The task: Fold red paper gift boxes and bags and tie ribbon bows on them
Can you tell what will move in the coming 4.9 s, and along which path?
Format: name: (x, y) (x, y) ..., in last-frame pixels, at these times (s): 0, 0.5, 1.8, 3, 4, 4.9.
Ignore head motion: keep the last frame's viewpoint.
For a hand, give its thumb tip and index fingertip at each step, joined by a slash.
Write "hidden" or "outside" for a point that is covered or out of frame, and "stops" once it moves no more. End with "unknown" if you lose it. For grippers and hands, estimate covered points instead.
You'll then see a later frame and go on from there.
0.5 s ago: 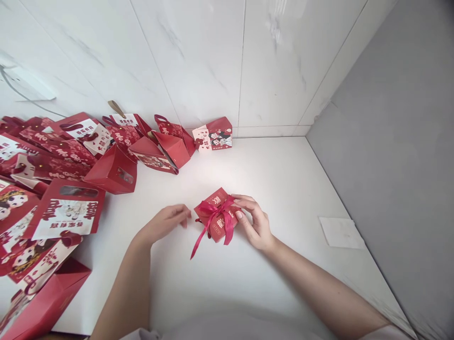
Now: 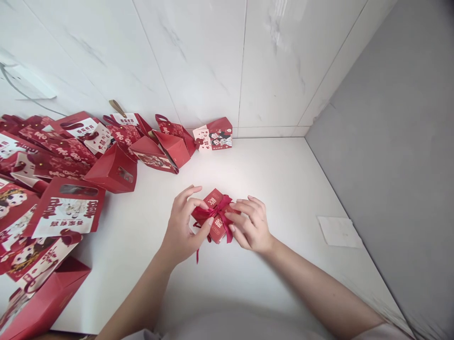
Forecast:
small red gift box with ribbon bow: (215, 215) (218, 210) (216, 211) (213, 212) (207, 209) (210, 209)
left hand: (209, 218)/(207, 210) (204, 207)/(208, 214) (208, 216)/(205, 232) (218, 256)/(191, 255) (203, 207)/(195, 194) (208, 213)/(194, 211)
right hand: (232, 225)/(225, 217) (214, 247)/(204, 251) (235, 216)/(224, 203) (232, 215)/(224, 203) (236, 217)/(234, 218) (233, 211)/(230, 219)

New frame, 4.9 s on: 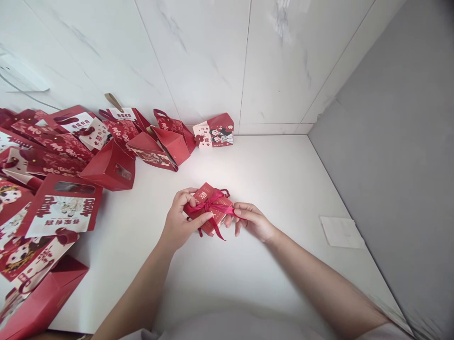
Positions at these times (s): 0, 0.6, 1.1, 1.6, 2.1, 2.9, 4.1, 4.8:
small red gift box with ribbon bow: (210, 209) (208, 210) (204, 213) (203, 216) (204, 216) (221, 231) (223, 230) (221, 235)
left hand: (208, 212)/(194, 211) (192, 202)/(190, 213) (188, 198)/(197, 206) (190, 198)/(199, 191) (193, 201)/(189, 213) (221, 230)/(217, 228) (214, 224)/(209, 236) (212, 219)/(208, 231)
right hand: (234, 211)/(230, 219) (231, 220)/(224, 226) (231, 219)/(227, 231) (235, 232)/(229, 241) (255, 191)/(253, 208) (235, 225)/(236, 231) (236, 223)/(240, 233) (220, 240)/(215, 224)

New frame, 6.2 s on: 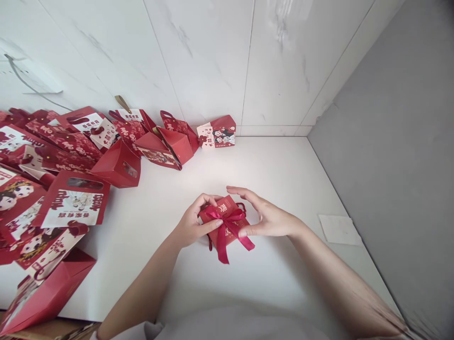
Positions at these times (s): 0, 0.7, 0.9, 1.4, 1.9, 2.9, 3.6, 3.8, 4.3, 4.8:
small red gift box with ribbon bow: (225, 222) (226, 196) (228, 195) (239, 173) (233, 175) (235, 175) (242, 170) (242, 168) (240, 168) (230, 167)
left hand: (220, 221)/(216, 209) (222, 215)/(213, 180) (229, 216)/(221, 183) (226, 170)/(232, 162) (219, 170)/(232, 164) (219, 169)/(233, 166) (228, 169)/(230, 165) (225, 166)/(233, 167) (218, 169)/(235, 168) (224, 165)/(232, 161)
right hand: (240, 235)/(229, 192) (240, 210)/(237, 178) (251, 196)/(240, 177) (256, 179)/(251, 163) (249, 180)/(249, 163) (255, 177)/(250, 165) (261, 182)/(251, 164) (262, 177)/(251, 164) (264, 177)/(258, 164) (242, 198)/(245, 174)

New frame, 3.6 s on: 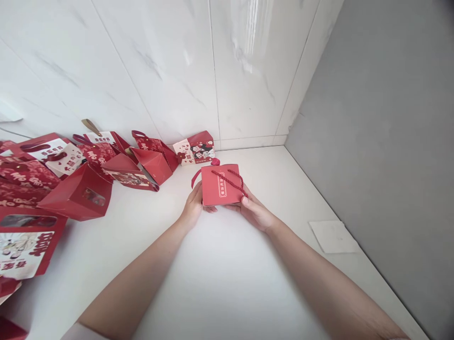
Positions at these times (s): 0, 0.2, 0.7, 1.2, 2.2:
small red gift box with ribbon bow: (222, 185) (223, 183) (221, 184) (208, 183) (219, 185)
left hand: (207, 186)/(212, 181) (204, 183)/(215, 184) (196, 187)/(217, 184) (202, 182)/(212, 177) (197, 181)/(211, 179)
right hand: (241, 196)/(231, 178) (243, 190)/(231, 178) (245, 190)/(239, 177) (224, 217)/(222, 189) (230, 203)/(241, 177)

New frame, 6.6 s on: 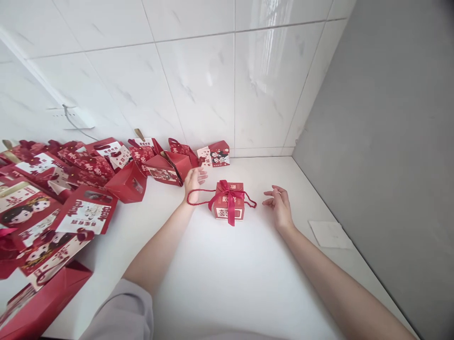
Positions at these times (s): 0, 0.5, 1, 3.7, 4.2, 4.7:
small red gift box with ribbon bow: (229, 201) (235, 202) (236, 211) hidden hidden hidden
red box with bride and groom picture: (48, 297) (48, 297) (48, 297) (48, 297) (48, 297) (100, 288)
red box with traditional cartoon couple: (48, 256) (48, 256) (48, 256) (48, 256) (48, 256) (106, 231)
red gift bag with window and white panel: (85, 212) (85, 212) (85, 212) (85, 212) (85, 212) (60, 233)
left hand: (197, 168)/(203, 169) (245, 217)/(237, 182) (241, 222)/(244, 184) unknown
right hand: (276, 190)/(273, 188) (274, 193)/(271, 190) (267, 197)/(268, 191) (261, 203)/(264, 197) (260, 203)/(262, 197) (259, 203)/(260, 197)

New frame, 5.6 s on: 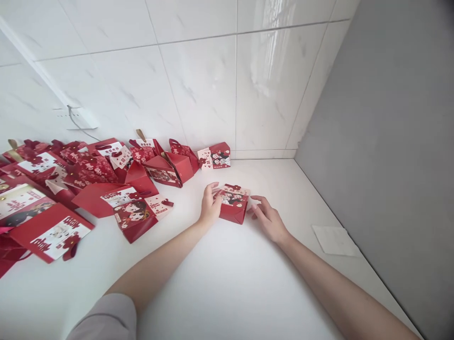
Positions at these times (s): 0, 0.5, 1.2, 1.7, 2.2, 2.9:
red box with bride and groom picture: (234, 203) (228, 192) (240, 193) (243, 200) (242, 190) (238, 195)
left hand: (219, 193)/(217, 182) (226, 193)/(214, 175) (227, 191)/(235, 189) (229, 196)/(233, 190) (228, 192)/(235, 190) (227, 194)/(220, 178)
right hand: (253, 205)/(250, 198) (248, 212)/(248, 207) (254, 204)/(257, 190) (248, 210)/(258, 186) (252, 204)/(255, 189) (249, 208)/(251, 192)

